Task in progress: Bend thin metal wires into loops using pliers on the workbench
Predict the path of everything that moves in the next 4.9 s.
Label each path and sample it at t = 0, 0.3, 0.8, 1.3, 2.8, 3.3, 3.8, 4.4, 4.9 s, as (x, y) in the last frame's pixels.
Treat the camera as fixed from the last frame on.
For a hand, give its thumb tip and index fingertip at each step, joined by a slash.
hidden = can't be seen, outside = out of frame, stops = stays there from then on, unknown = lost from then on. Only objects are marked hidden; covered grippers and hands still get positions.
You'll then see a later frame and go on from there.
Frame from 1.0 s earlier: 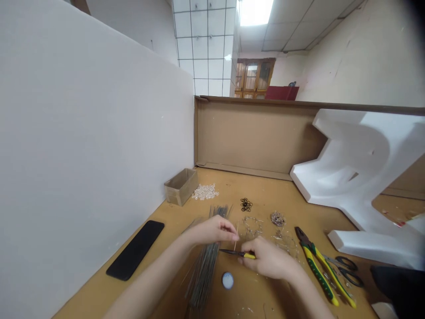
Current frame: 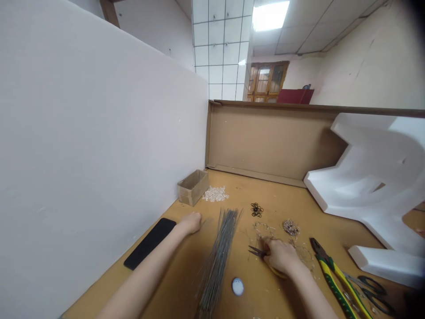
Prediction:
small bunch of short wires: (205, 223) (207, 223) (209, 213) (208, 225) (206, 247) (227, 231) (233, 230) (235, 230) (239, 234)
left hand: (199, 226)/(199, 226) (205, 229)/(206, 227) (209, 216)/(206, 217) (206, 230)/(206, 231) (206, 226)/(205, 228) (200, 220)/(199, 222) unknown
right hand: (270, 257)/(267, 251) (265, 243)/(264, 242) (241, 234)/(238, 235) (210, 232)/(204, 230) (203, 249)/(200, 254) (225, 235)/(221, 239) (231, 233)/(227, 236) (233, 231)/(230, 240) (239, 241)/(239, 251)

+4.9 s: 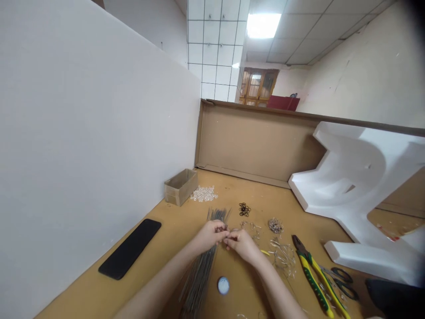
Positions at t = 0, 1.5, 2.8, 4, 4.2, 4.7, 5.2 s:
yellow-handled needle-nose pliers: (263, 252) (263, 252) (263, 252) (263, 252) (263, 252) (263, 252) (251, 254)
small bunch of short wires: (226, 233) (231, 234) (231, 232) (231, 231) (231, 229) (222, 214) (224, 214)
left hand: (229, 235)/(227, 235) (235, 226)/(231, 235) (235, 222)/(237, 228) (233, 223)/(239, 227) (234, 224)/(239, 229) (226, 214)/(228, 221) (225, 216)/(226, 221)
right hand: (226, 240)/(225, 250) (237, 235)/(226, 243) (231, 250)/(226, 259) (230, 246)/(226, 261) (230, 245)/(225, 262) (258, 244)/(253, 237) (264, 272)/(253, 252)

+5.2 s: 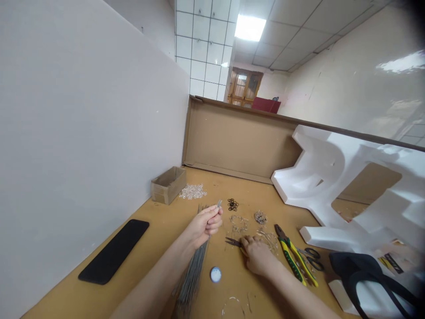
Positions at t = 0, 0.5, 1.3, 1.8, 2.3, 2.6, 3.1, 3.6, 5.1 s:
yellow-handled needle-nose pliers: (240, 245) (242, 233) (246, 234) (250, 234) (248, 234) (244, 232) (241, 235) (252, 227) (239, 231)
small bunch of short wires: (218, 207) (216, 205) (220, 219) (219, 226) (231, 228) (230, 222) (227, 220) (230, 222) (228, 225)
left hand: (219, 209)/(220, 214) (218, 207)/(220, 211) (225, 219)/(227, 223) (224, 228)/(225, 229) (235, 221)/(237, 227) (234, 214)/(238, 220) (233, 216)/(235, 221) (233, 225)/(238, 231) (227, 228)/(224, 241)
right hand: (252, 258)/(241, 242) (247, 242)/(243, 237) (238, 240)/(238, 239) (240, 240)/(240, 240) (240, 238)/(240, 240) (239, 238)/(238, 240) (238, 237)/(237, 239) (250, 231)/(245, 221) (240, 232)/(232, 227)

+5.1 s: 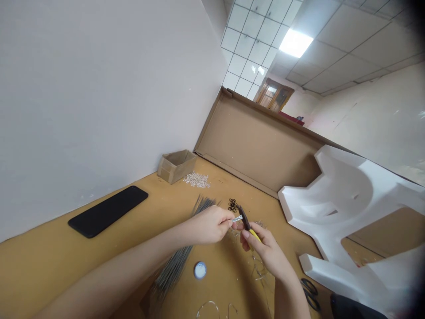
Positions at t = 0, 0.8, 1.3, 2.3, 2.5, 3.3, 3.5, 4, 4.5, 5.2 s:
yellow-handled needle-nose pliers: (248, 228) (249, 229) (249, 229) (247, 226) (246, 225) (260, 222) (271, 221) (266, 221) (262, 221) (246, 226)
small bunch of short wires: (234, 220) (235, 223) (237, 224) (235, 222) (235, 221) (236, 221) (227, 218) (185, 203) (182, 208) (184, 212)
single thin metal wire: hidden hidden hidden hidden hidden (247, 217) (256, 215) (253, 216) (250, 216) (239, 221)
left hand: (232, 222)/(225, 236) (233, 224)/(232, 237) (235, 226)/(236, 237) (235, 221)/(236, 231) (236, 222)/(235, 231) (233, 223)/(232, 233) (224, 220)/(222, 229) (187, 208)/(183, 210) (188, 206)/(185, 205) (236, 223)/(236, 225)
right hand: (244, 232)/(235, 225) (244, 232)/(235, 229) (244, 229)/(240, 238) (242, 223)/(238, 229) (241, 223)/(241, 234) (254, 221)/(257, 233) (264, 219)/(266, 232) (258, 220)/(261, 232) (255, 222)/(259, 233) (241, 226)/(244, 237)

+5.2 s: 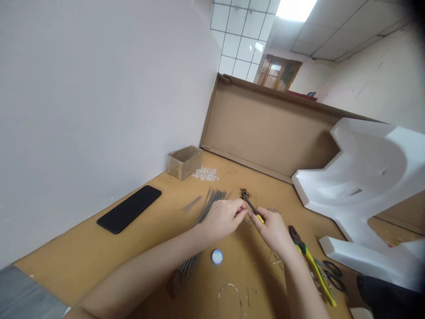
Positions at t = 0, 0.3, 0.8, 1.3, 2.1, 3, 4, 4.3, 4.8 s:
single thin metal wire: (248, 209) (247, 210) (249, 210) (248, 211) (247, 211) (245, 203) (248, 213) (247, 211) (236, 187)
left hand: (245, 211)/(246, 213) (247, 208)/(247, 214) (249, 208)/(248, 210) (249, 210)/(248, 213) (248, 212)/(248, 216) (242, 209)/(243, 213) (251, 209)/(247, 213) (247, 204)/(245, 208) (235, 190)/(234, 190)
right hand: (251, 213)/(255, 224) (251, 214)/(248, 221) (253, 215)/(246, 222) (252, 216)/(244, 222) (249, 217)/(246, 225) (246, 212)/(246, 222) (252, 215)/(243, 225) (251, 216)/(248, 223) (248, 207)/(247, 209)

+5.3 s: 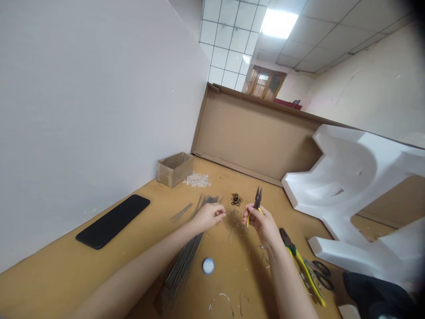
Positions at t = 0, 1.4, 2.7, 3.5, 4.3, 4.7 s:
yellow-handled needle-nose pliers: (256, 206) (242, 221) (240, 219) (241, 219) stops
single thin metal wire: (226, 213) (234, 215) (234, 213) (235, 215) stops
left hand: (225, 215)/(225, 218) (235, 218)/(237, 222) (231, 215)/(232, 220) (237, 215)/(235, 220) (234, 218)/(236, 221) (234, 219)/(235, 221)
right hand: (250, 207)/(247, 208) (236, 223)/(238, 234) (234, 218)/(234, 228) (237, 220)/(234, 227) (240, 222)/(237, 228) (239, 222)/(237, 228)

